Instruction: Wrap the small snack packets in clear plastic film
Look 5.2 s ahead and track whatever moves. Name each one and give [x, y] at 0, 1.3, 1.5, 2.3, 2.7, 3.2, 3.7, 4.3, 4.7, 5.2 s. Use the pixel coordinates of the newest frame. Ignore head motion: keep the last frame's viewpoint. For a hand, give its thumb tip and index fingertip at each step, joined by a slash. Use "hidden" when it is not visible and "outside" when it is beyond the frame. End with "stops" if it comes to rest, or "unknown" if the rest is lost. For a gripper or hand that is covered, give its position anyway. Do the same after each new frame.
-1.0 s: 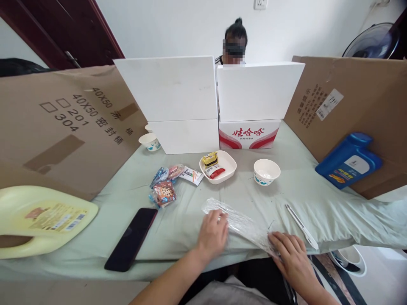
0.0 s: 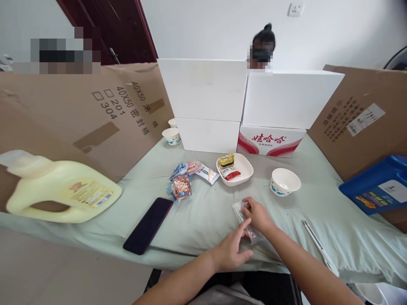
clear plastic film: [245, 220] [248, 233] [248, 235] [243, 219] [249, 218] [242, 221] [278, 182] hidden hidden hidden
clear plastic film: [207, 174] [207, 174] [207, 174] [207, 174] [207, 174] [207, 174] [207, 174] [207, 174] [211, 175] [212, 199]
white snack packet: [207, 174] [207, 174] [207, 174] [207, 174] [207, 174] [207, 174] [207, 174] [207, 174] [212, 175] [212, 199]
left hand: [250, 256]/[250, 220] [243, 227]/[253, 222] [244, 228]/[254, 221] [240, 216]/[246, 209] [243, 218]/[244, 209] [228, 204]/[231, 198] [232, 205]/[234, 199] [229, 205]/[234, 200] [220, 182]/[217, 172] [216, 221]/[224, 211]
right hand: [244, 208]/[242, 202] [257, 256]/[248, 244] [255, 257]/[247, 252] [245, 211]/[246, 214] [261, 204]/[260, 204] [245, 226]/[239, 222] [275, 179]/[277, 176] [284, 183]/[281, 181] [294, 228]/[290, 226] [314, 248]/[313, 239]

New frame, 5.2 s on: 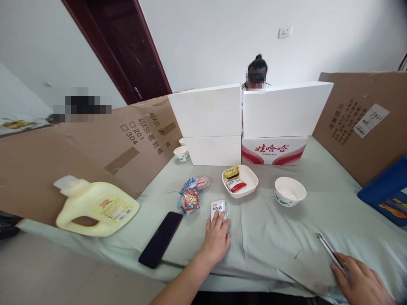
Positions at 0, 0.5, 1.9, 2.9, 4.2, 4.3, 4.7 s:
clear plastic film: [219, 212] [246, 228] [248, 225] [242, 224] [241, 244] [245, 243] [242, 228]
white snack packet: [219, 211] [245, 227] [247, 225] [243, 224] [248, 238] [250, 238] [239, 171]
slim white tongs: [337, 260] [337, 260] [316, 249] [322, 256] stops
left hand: [224, 234]/[231, 224] [234, 226]/[235, 222] [227, 218]/[229, 217] [221, 223]/[228, 221] [246, 246]/[246, 234] [245, 245]/[246, 234] [235, 181]/[235, 175]
right hand: [335, 266]/[333, 256] [336, 264]/[334, 254] [317, 251]/[313, 245] [264, 225]/[261, 228] [266, 245]/[262, 222] [266, 245]/[263, 224] [265, 242]/[262, 230]

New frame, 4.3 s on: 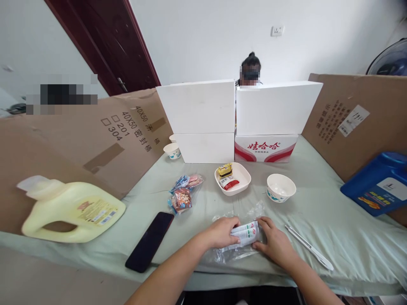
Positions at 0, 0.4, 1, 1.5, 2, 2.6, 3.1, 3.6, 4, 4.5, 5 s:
clear plastic film: [238, 240] [234, 225] [237, 226] [239, 234] [246, 249] [251, 249] [245, 255] [239, 230] [237, 231] [242, 231] [241, 232]
white snack packet: [242, 234] [232, 169] [242, 183] [238, 185] stops
left hand: [238, 241]/[239, 230] [228, 178]/[228, 173] [244, 189]/[242, 180] [238, 229]/[239, 215] [245, 255]/[247, 221] [227, 304]/[237, 260] [218, 276]/[223, 282] [209, 219]/[209, 213] [206, 219]/[207, 210] [242, 247]/[244, 223] [240, 246]/[239, 219]
right hand: [258, 240]/[255, 220] [257, 237]/[254, 226] [257, 236]/[254, 226] [266, 252]/[262, 239] [254, 230]/[249, 217] [271, 238]/[265, 225] [294, 295]/[283, 291] [269, 223]/[267, 219] [266, 223]/[265, 215] [272, 217]/[271, 211] [246, 239]/[249, 216]

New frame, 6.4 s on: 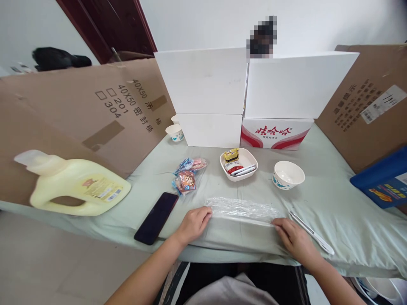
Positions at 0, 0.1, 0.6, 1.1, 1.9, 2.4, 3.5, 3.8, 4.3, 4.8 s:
clear plastic film: [242, 210] [243, 210] [240, 209] [243, 207] [241, 213] [266, 247] [250, 227] [251, 228] [249, 224] [255, 228]
left hand: [209, 214]/[213, 215] [210, 207]/[213, 207] [213, 200]/[213, 201] [219, 203]/[221, 197] [223, 220]/[221, 202] [259, 249]/[267, 241] [240, 239]/[251, 240] [248, 224]/[249, 222] [239, 220]/[245, 214] [257, 230]/[258, 211]
right hand: [277, 226]/[271, 226] [275, 217]/[271, 218] [269, 204]/[270, 208] [267, 201]/[268, 197] [258, 237]/[262, 214] [303, 294]/[287, 287] [253, 209]/[254, 209] [254, 210]/[255, 209] [245, 250]/[244, 222] [265, 252]/[252, 238]

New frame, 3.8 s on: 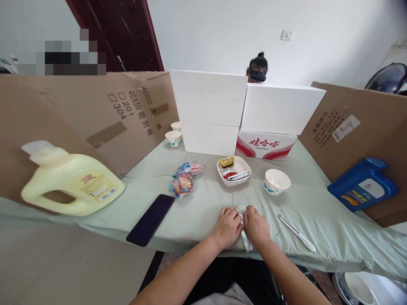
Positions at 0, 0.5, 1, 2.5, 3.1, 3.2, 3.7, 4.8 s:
clear plastic film: [245, 229] [244, 225] [248, 229] [244, 224] [240, 223] [240, 223] [272, 178] hidden
white paper bowl with blue print: [277, 181] [277, 181] [277, 181] [277, 181] [277, 181] [277, 181] [277, 181] [286, 202]
left hand: [242, 224]/[243, 223] [234, 220]/[240, 215] [251, 231]/[252, 213] [242, 226]/[244, 222] [234, 218]/[241, 215] [233, 215]/[240, 214] [235, 217]/[240, 215] [182, 173]/[175, 166]
right hand: [247, 213]/[248, 212] [238, 250]/[239, 223] [257, 251]/[246, 237] [244, 215]/[243, 215] [245, 225]/[240, 224] [244, 229]/[240, 229] [273, 178]/[273, 177] [290, 223]/[290, 212]

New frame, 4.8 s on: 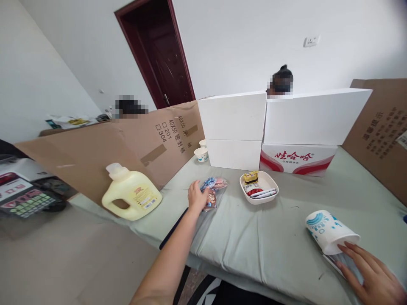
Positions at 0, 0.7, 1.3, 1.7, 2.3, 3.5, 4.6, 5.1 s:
blue snack packet: [207, 184] [213, 171] [274, 236] [272, 237] [275, 239] [271, 233] [274, 249] [275, 258]
clear plastic film: [207, 184] [213, 171] [274, 236] [272, 237] [276, 238] [273, 229] [265, 241] [268, 246]
white paper bowl with blue print: [331, 232] [312, 204] [312, 208] stops
slim white tongs: [337, 268] [337, 268] [346, 273] [283, 245] [349, 274] stops
left hand: [207, 188]/[201, 181] [215, 170]/[212, 169] [261, 220]/[263, 216] [258, 230]/[260, 221] [270, 236]/[270, 235] [263, 234]/[267, 233] [266, 277]/[265, 276] [262, 250]/[268, 237]
right hand: [339, 265]/[338, 247] [312, 216]/[309, 208] [343, 269]/[337, 263] [288, 244]/[281, 241] [279, 249]/[282, 228] [281, 244]/[272, 235] [275, 250]/[268, 224] [285, 265]/[272, 252]

